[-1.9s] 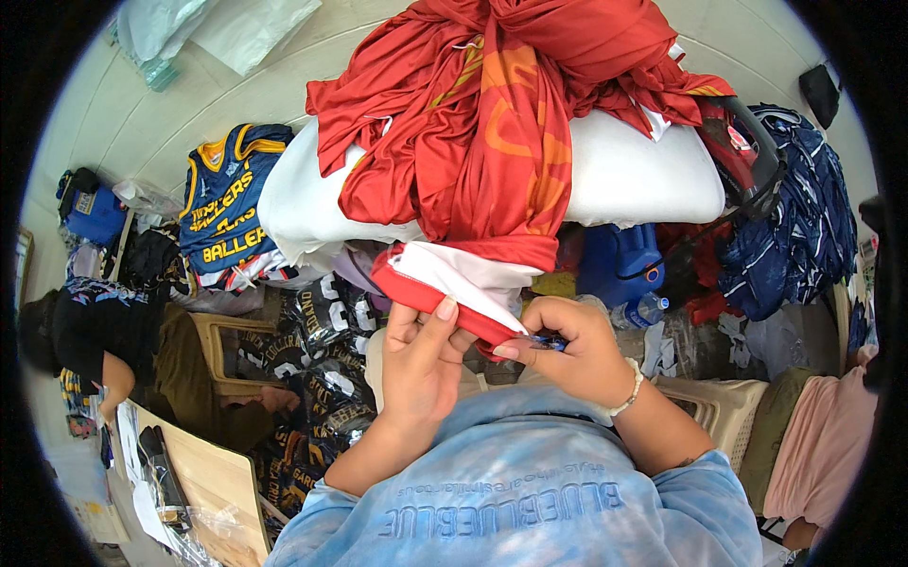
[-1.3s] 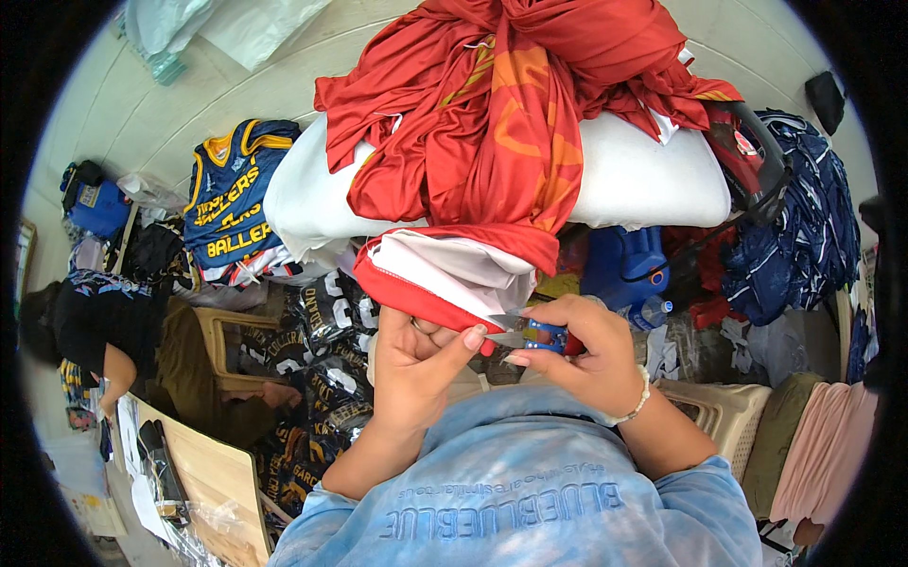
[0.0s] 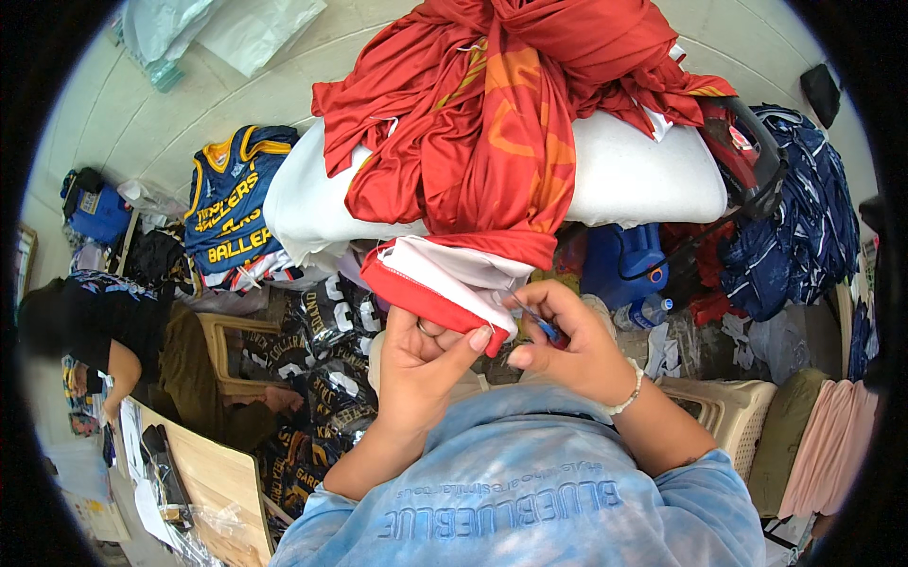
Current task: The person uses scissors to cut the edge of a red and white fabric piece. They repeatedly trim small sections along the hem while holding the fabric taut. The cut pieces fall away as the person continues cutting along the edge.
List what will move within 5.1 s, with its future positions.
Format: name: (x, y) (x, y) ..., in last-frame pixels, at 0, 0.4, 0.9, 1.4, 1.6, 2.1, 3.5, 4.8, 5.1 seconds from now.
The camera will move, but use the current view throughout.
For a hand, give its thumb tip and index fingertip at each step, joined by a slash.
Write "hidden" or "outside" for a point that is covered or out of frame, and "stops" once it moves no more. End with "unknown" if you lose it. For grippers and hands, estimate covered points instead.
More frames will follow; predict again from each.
blue and red thread snips: (543, 327) (541, 320) (530, 332) (529, 334) (532, 330) (539, 330) (561, 346) (578, 343) (559, 320)
left hand: (478, 330)/(440, 268) (457, 317)/(439, 267) (465, 325)/(443, 272) (466, 330)/(443, 274) (466, 332)/(443, 277) (449, 319)/(434, 276) (441, 295)/(394, 247) (447, 302)/(437, 255) (472, 315)/(440, 256)
right hand: (506, 344)/(516, 322) (514, 346)/(528, 312) (508, 355)/(527, 324) (508, 359)/(529, 329) (509, 355)/(532, 330) (511, 353)/(521, 326) (542, 360)/(545, 343) (552, 366)/(564, 356) (542, 350)/(554, 315)

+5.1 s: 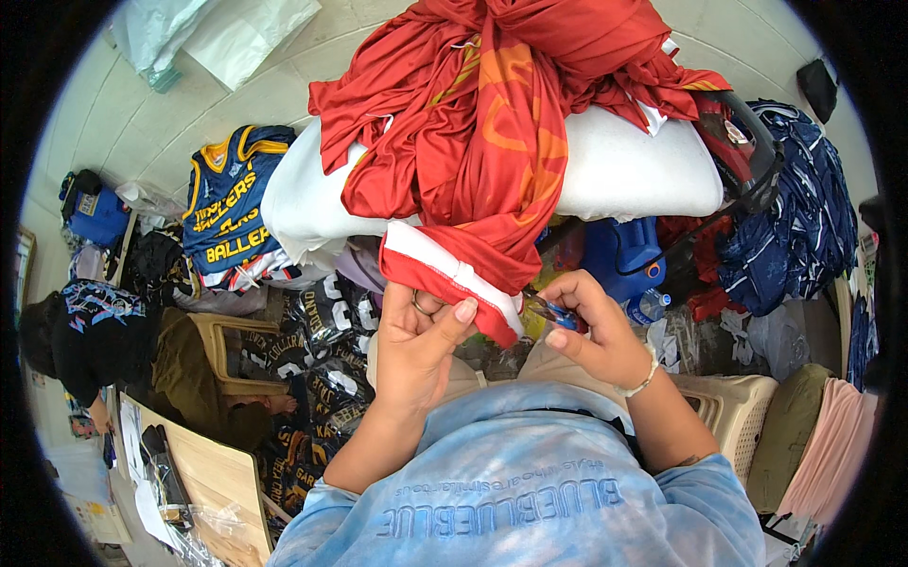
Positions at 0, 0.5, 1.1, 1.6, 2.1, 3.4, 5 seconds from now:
blue and red thread snips: (555, 313) (532, 323) stops
left hand: (467, 308)/(435, 250) (478, 320)/(446, 255) (479, 322)/(451, 260) (478, 321)/(449, 257) (478, 327)/(449, 266) (467, 317)/(458, 268) (484, 327)/(465, 271)
right hand: (539, 343)/(550, 308) (508, 348)/(531, 312) (509, 347)/(529, 318) (512, 352)/(531, 320) (509, 351)/(535, 325) (502, 347)/(527, 311) (509, 342)/(532, 316)

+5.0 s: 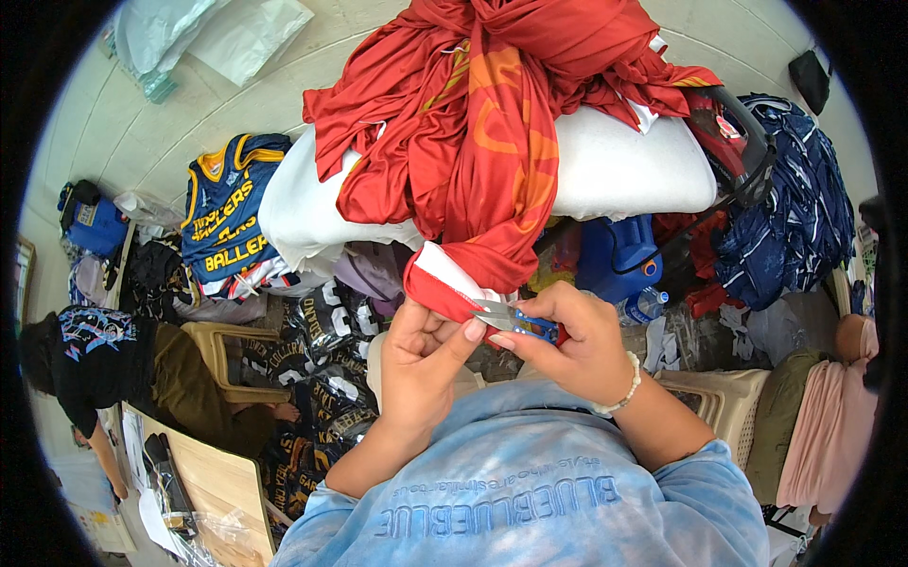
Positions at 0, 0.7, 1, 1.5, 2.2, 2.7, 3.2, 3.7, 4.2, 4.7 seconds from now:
red and white jersey: (491, 227) (491, 232) (492, 232) (492, 227) (477, 233) (457, 236) (457, 218) (401, 195) (378, 249) (455, 205)
blue and red thread snips: (525, 323) (530, 336) (534, 336) (551, 288) (598, 261) (586, 252) (738, 12) hidden (424, 156) (596, 305)
left hand: (479, 328)/(459, 273) (452, 320)/(447, 271) (454, 317)/(445, 266) (437, 308)/(436, 265) (332, 291)/(348, 283) (305, 267)/(323, 261) (252, 287)/(272, 284) (244, 313)/(275, 292) (343, 296)/(355, 233) (395, 235)/(423, 209)
right hand: (503, 342)/(526, 316) (510, 357)/(522, 316) (510, 352)/(528, 315) (519, 311)/(533, 272) (577, 264)/(581, 255) (567, 258)/(568, 245) (692, 0)/(700, 14) unknown

